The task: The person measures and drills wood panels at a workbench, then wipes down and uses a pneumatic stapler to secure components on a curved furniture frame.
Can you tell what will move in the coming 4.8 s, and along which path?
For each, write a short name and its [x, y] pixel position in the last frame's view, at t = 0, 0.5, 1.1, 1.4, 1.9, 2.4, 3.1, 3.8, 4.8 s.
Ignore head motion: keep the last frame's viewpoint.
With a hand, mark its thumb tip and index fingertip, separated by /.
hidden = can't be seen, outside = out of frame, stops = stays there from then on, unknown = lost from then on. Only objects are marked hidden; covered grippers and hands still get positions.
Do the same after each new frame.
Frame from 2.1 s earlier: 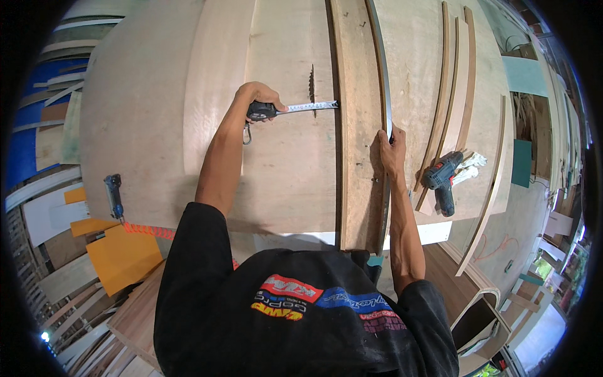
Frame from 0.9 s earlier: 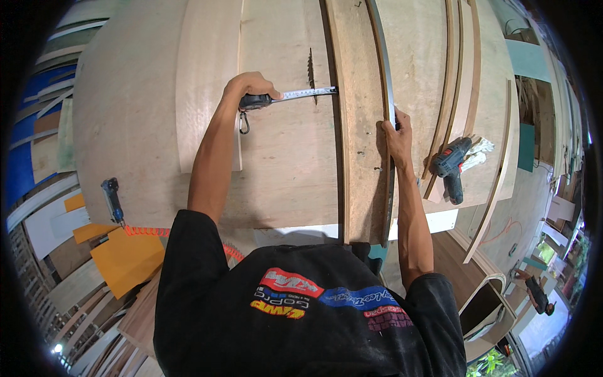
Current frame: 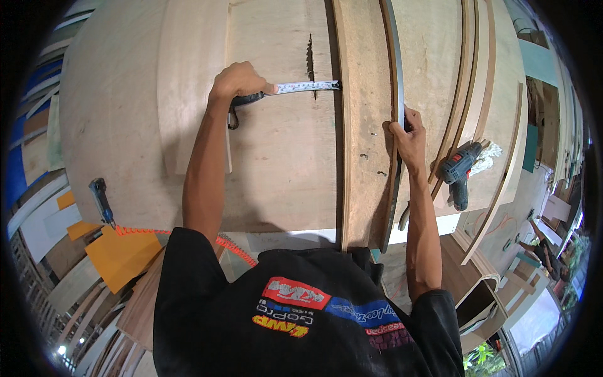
black tape measure: [246, 97] [245, 100] [245, 98] [246, 100] [243, 126] [334, 232] [462, 207] [469, 173] [476, 180]
cordless drill: [460, 170] [460, 170] [460, 170] [460, 170] [460, 170] [460, 170] [460, 170] [460, 170] [467, 203]
left hand: [274, 95]/[250, 92] [273, 95]/[252, 93] [273, 94]/[251, 93] [274, 94]/[251, 94] [273, 119]/[251, 115] [348, 207]/[344, 212] [341, 118]/[328, 115] [340, 117]/[327, 113] [350, 124]/[335, 120]
right hand: [392, 124]/[397, 106] [392, 125]/[395, 106] [391, 125]/[396, 105] [391, 125]/[395, 106] [386, 120]/[399, 106] [353, 204]/[335, 191] [471, 198]/[464, 193] [473, 160]/[477, 173] [449, 209]/[452, 205]

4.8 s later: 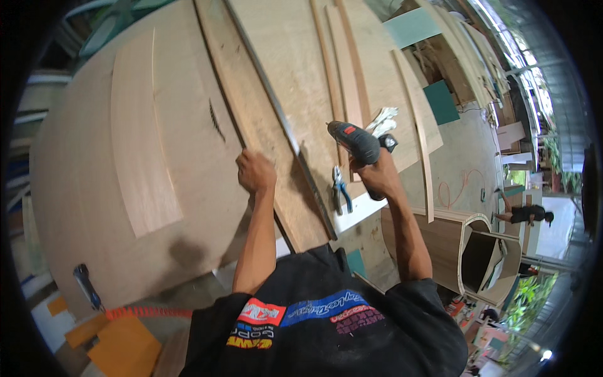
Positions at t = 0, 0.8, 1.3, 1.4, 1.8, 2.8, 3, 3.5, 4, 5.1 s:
cordless drill: [358, 146] [322, 164] [318, 165] [318, 164] [319, 167] [317, 167] [318, 164] [256, 24] [235, 25] [232, 25]
right hand: [351, 162]/[354, 159] [327, 178]/[324, 173] [324, 177]/[322, 168] [322, 177]/[321, 166] [324, 179]/[326, 166] [325, 179]/[328, 167] [326, 176]/[327, 163] [257, 42]/[261, 39] [240, 36]/[244, 35] [242, 37]/[244, 35]

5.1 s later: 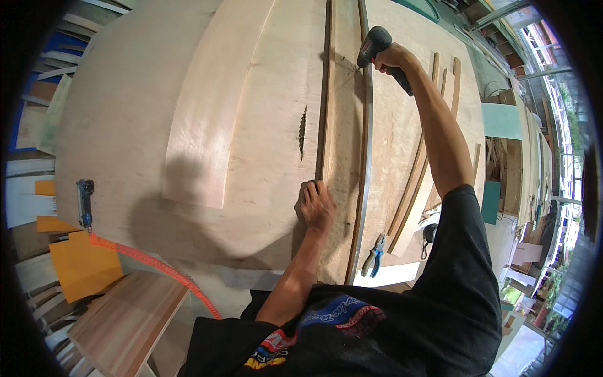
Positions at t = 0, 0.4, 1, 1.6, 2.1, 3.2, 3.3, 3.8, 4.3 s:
black tape measure: [431, 233] [431, 233] [431, 233] [431, 233] [432, 220] [254, 190] [237, 176] [246, 149] [244, 146]
cordless drill: [378, 49] [413, 143] [413, 248] [388, 203] stops
left hand: [328, 187]/[320, 186] [327, 184]/[317, 181] [302, 205]/[301, 203] [239, 238]/[240, 235] [285, 231]/[285, 227] [279, 184]/[265, 183] [262, 171]/[250, 167] [258, 146]/[251, 144] [257, 144]/[251, 143]
right hand: [376, 64]/[378, 63] [403, 151]/[409, 134] [404, 250]/[426, 234] [403, 208]/[416, 197] [425, 215]/[440, 215] [310, 182]/[310, 178] [318, 171]/[318, 166] [318, 149]/[317, 143] [317, 150]/[317, 144]

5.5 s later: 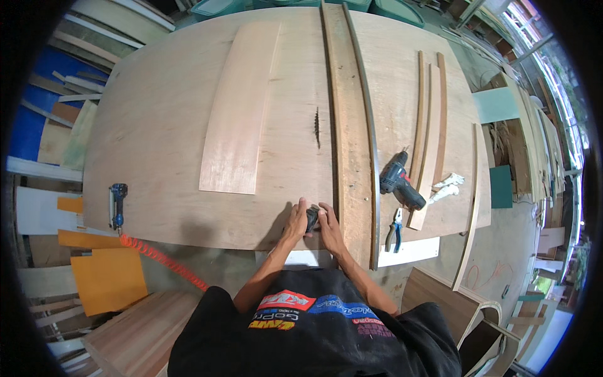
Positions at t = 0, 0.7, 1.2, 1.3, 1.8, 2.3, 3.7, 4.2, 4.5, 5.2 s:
black tape measure: [312, 218] [457, 220] [446, 208] stops
wide plywood panel: [237, 107] [248, 99] [249, 130] [249, 141] [248, 162] [251, 166] [248, 170] [248, 173] [250, 168] [251, 179]
left hand: [302, 197]/[306, 209] [214, 157]/[195, 161] [220, 198]/[209, 195] [221, 210]/[211, 206] [220, 235]/[212, 230] [218, 233]/[210, 227] [221, 235]/[212, 229] [223, 234]/[213, 228] [224, 232]/[213, 226] [233, 240]/[226, 228]
right hand: [321, 212]/[320, 204] [450, 213]/[450, 216] [430, 223]/[439, 221] [415, 244]/[419, 243] [320, 248]/[314, 248] [293, 229]/[287, 230] [216, 226]/[209, 226] [217, 229]/[210, 228] [230, 235]/[223, 233] [248, 255]/[240, 258]

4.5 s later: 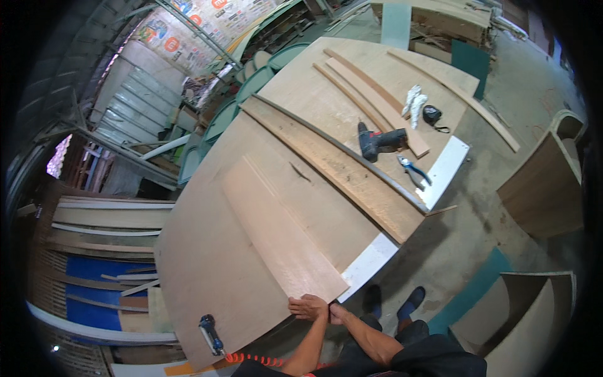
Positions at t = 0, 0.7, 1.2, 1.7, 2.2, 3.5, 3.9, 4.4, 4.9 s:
wide plywood panel: [278, 234] [285, 235] [305, 244] [361, 279] [376, 285] [383, 260] [369, 243] [355, 230] [353, 226]
left hand: [302, 298]/[291, 299] [317, 301]/[307, 298] [356, 311]/[356, 313] [316, 282]/[320, 286] [289, 258]/[297, 259] [338, 240]/[331, 252] [327, 223]/[321, 234] [309, 201]/[305, 212] [313, 204]/[306, 211]
right hand: [315, 300]/[309, 304] [329, 299]/[330, 309] [356, 301]/[363, 311] [433, 338]/[434, 333] [459, 329]/[454, 334] [466, 338]/[458, 352] [454, 325]/[447, 344] [438, 306]/[439, 322] [426, 297]/[425, 309]

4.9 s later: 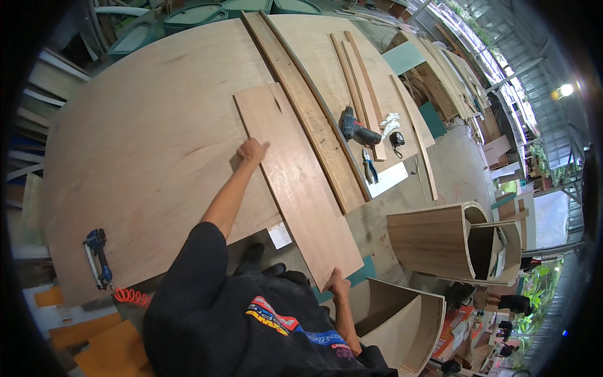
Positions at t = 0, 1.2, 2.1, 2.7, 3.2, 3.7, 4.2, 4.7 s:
wide plywood panel: [296, 181] [278, 152] [261, 120] [258, 110] [254, 102] [254, 95] [253, 92] [251, 83]
left hand: [266, 143]/[252, 146] [269, 144]/[253, 149] [256, 109]/[242, 115] [249, 94]/[232, 99] [243, 89]/[226, 92] [282, 180]/[278, 157] [277, 168]/[277, 149] [271, 151]/[270, 133]
right hand: [336, 267]/[330, 278] [325, 234]/[324, 249] [309, 194]/[309, 210] [299, 173]/[299, 191] [291, 163]/[291, 180] [311, 160]/[308, 147] [313, 149]/[305, 136] [304, 131]/[299, 122]

